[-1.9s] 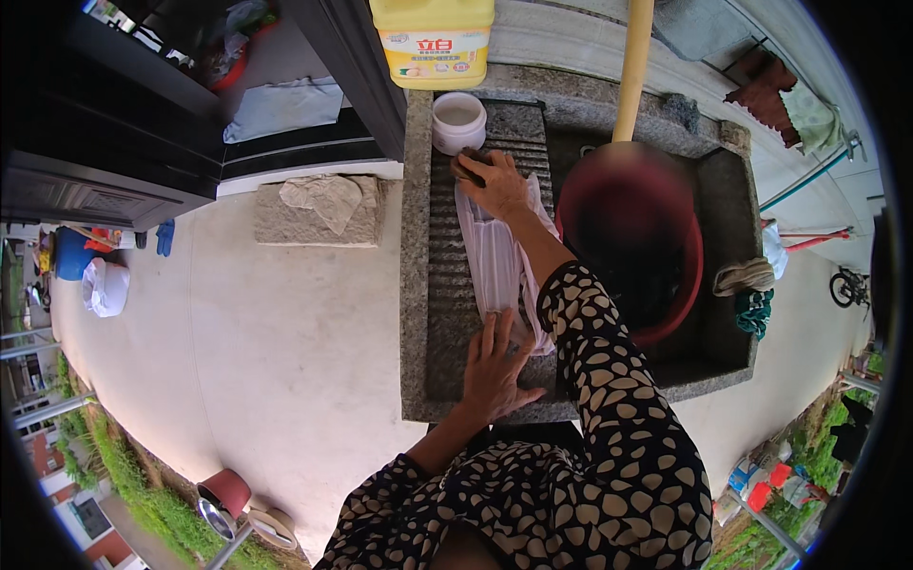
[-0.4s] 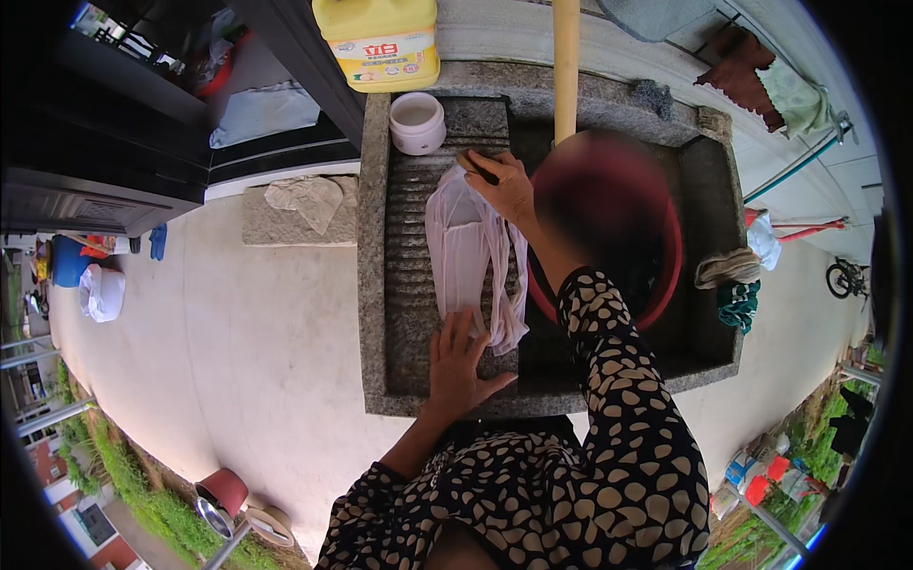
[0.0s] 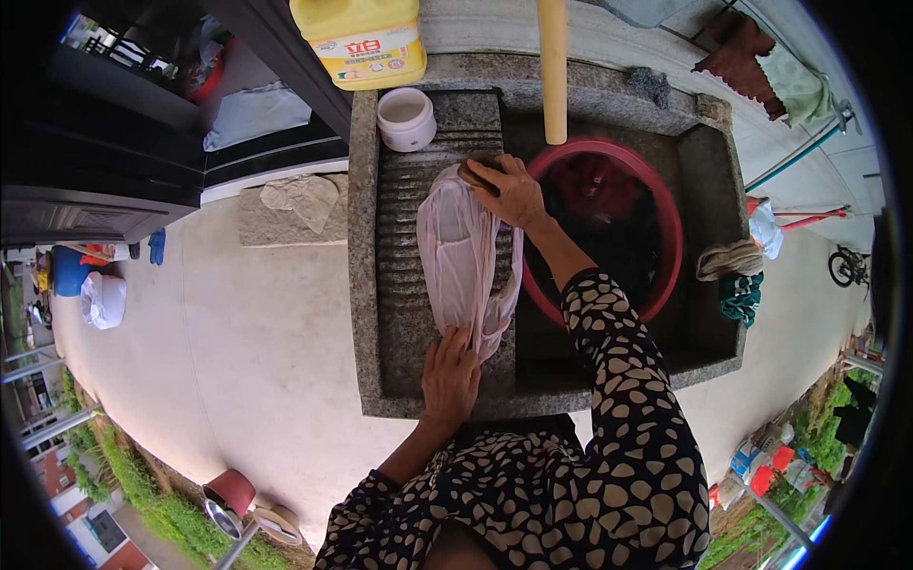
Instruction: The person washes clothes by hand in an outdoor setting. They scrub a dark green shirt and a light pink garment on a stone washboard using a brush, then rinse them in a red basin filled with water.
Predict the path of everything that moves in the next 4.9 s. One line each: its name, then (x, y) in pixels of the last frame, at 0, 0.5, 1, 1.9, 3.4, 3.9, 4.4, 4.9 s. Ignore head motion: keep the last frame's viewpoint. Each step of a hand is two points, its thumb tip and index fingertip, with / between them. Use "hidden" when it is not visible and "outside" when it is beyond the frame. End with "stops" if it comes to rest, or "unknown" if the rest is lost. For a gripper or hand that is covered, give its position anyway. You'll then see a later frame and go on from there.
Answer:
light pink garment: (465, 259) (466, 263) (461, 266) (463, 275) (463, 277) (472, 267) (474, 265) (450, 286)
wooden scrub brush: (482, 175) (465, 163) (429, 201) (440, 196) (427, 209) (440, 165) (456, 158) (452, 265)
left hand: (474, 364)/(471, 358) (469, 362)/(467, 354) (471, 356)/(464, 344) (417, 279)/(411, 275) (504, 391)/(485, 343) (506, 397)/(482, 348) (493, 392)/(480, 350) (460, 338)/(454, 336)
right hand: (479, 192)/(472, 163) (459, 181)/(454, 155) (426, 182)/(438, 153) (546, 197)/(510, 204) (427, 230)/(410, 201) (437, 189)/(421, 160) (452, 179)/(440, 145) (453, 291)/(430, 257)

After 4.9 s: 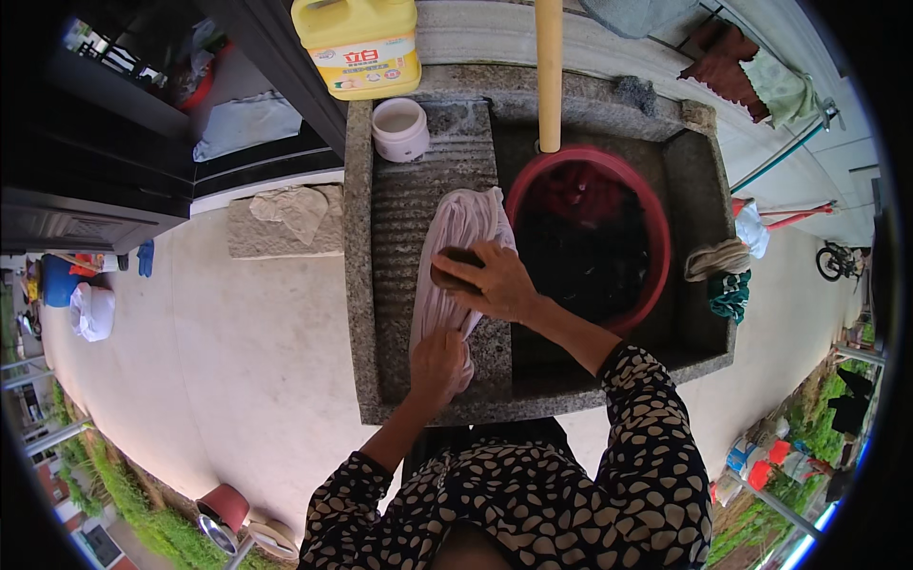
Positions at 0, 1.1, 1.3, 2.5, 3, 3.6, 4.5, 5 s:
light pink garment: (454, 292) (457, 298) (466, 283) (462, 282) (450, 294) (454, 295) (465, 261) (452, 280)
wooden scrub brush: (458, 271) (434, 257) (455, 157) (461, 184) (461, 184) (461, 184) (468, 161) (455, 206)
left hand: (463, 344)/(457, 342) (468, 364)/(467, 360) (472, 363)/(469, 360) (437, 316)/(423, 304) (393, 286)/(395, 285) (416, 282)/(425, 271) (454, 318)/(449, 301) (434, 324)/(432, 320)
right hand: (457, 296)/(436, 262) (436, 280)/(411, 252) (446, 173)/(443, 143) (602, 217)/(584, 213) (610, 222)/(594, 219) (488, 247)/(474, 239) (457, 167)/(460, 141) (444, 226)/(437, 196)

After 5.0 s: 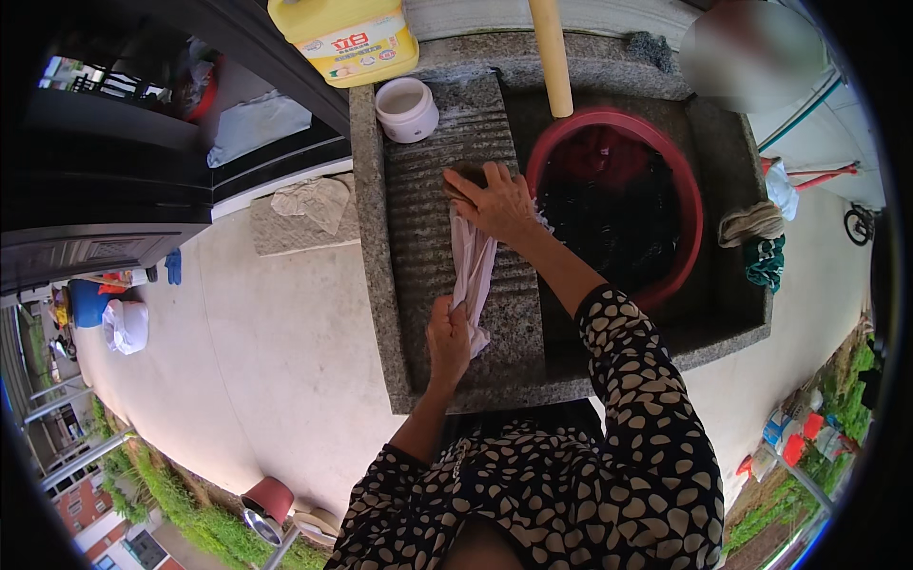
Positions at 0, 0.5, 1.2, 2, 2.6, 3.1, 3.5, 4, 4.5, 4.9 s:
light pink garment: (474, 259) (477, 267) (477, 257) (487, 269) (484, 232) (486, 224) (476, 257) (480, 230) stops
wooden scrub brush: (468, 184) (474, 189) (512, 194) (479, 197) (475, 273) (467, 265) (458, 188) (551, 184) (532, 242) (505, 179)
left hand: (458, 307)/(457, 302) (466, 307)/(464, 304) (465, 298)/(460, 290) (489, 317)/(470, 282) (501, 326)/(486, 288) (507, 325)/(491, 288) (452, 307)/(448, 297) (464, 315)/(458, 318) (459, 310)/(447, 291) (474, 305)/(463, 296)
right hand: (459, 205)/(449, 175) (469, 204)/(457, 177) (499, 174)/(491, 156) (474, 216)/(466, 181) (478, 284)/(454, 261) (467, 255)/(443, 233) (456, 210)/(443, 177) (563, 159)/(551, 148) (539, 220)/(516, 223) (492, 201)/(488, 170)

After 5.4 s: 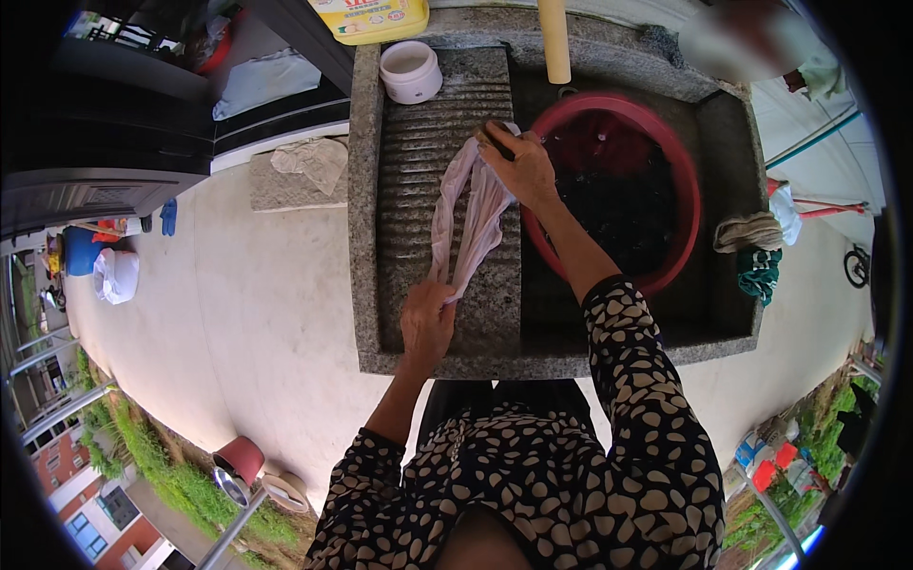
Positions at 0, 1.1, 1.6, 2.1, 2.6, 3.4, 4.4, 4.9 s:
light pink garment: (471, 214) (478, 212) (472, 232) (487, 244) (489, 229) (472, 225) (482, 252) (475, 244)
wooden scrub brush: (498, 141) (515, 185) (497, 177) (467, 166) (513, 167) (464, 108) stops
left hand: (453, 299)/(454, 289) (466, 254)/(458, 251) (473, 316)/(470, 312) (468, 313)/(465, 304) (460, 306)/(457, 280) (440, 239)/(426, 219) (459, 261)/(448, 225) (465, 251)/(453, 219)
right hand: (484, 152)/(490, 128) (511, 206)/(508, 175) (490, 200)/(486, 170) (460, 192)/(453, 158) (505, 185)/(513, 141) (502, 197)/(507, 189) (456, 258)/(468, 260) (467, 238)/(472, 238)

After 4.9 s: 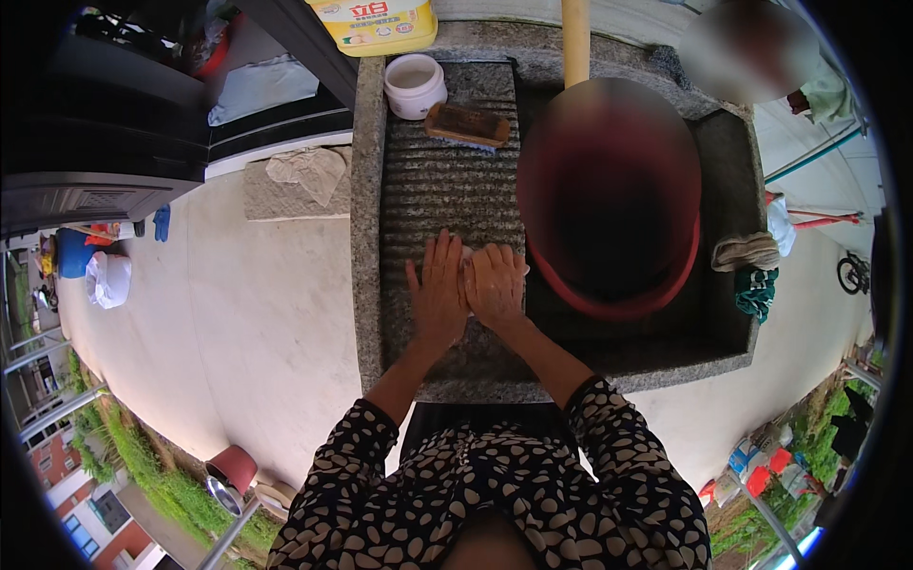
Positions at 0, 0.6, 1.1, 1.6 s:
light pink garment: (476, 265) (480, 230) (474, 225) (468, 226)
left hand: (466, 272)/(453, 239) (461, 187)/(453, 179) (458, 180)/(450, 180) (456, 197)/(438, 185)
right hand: (468, 259)/(473, 258) (466, 170)/(474, 179) (459, 165)/(466, 173) (459, 172)/(461, 159)

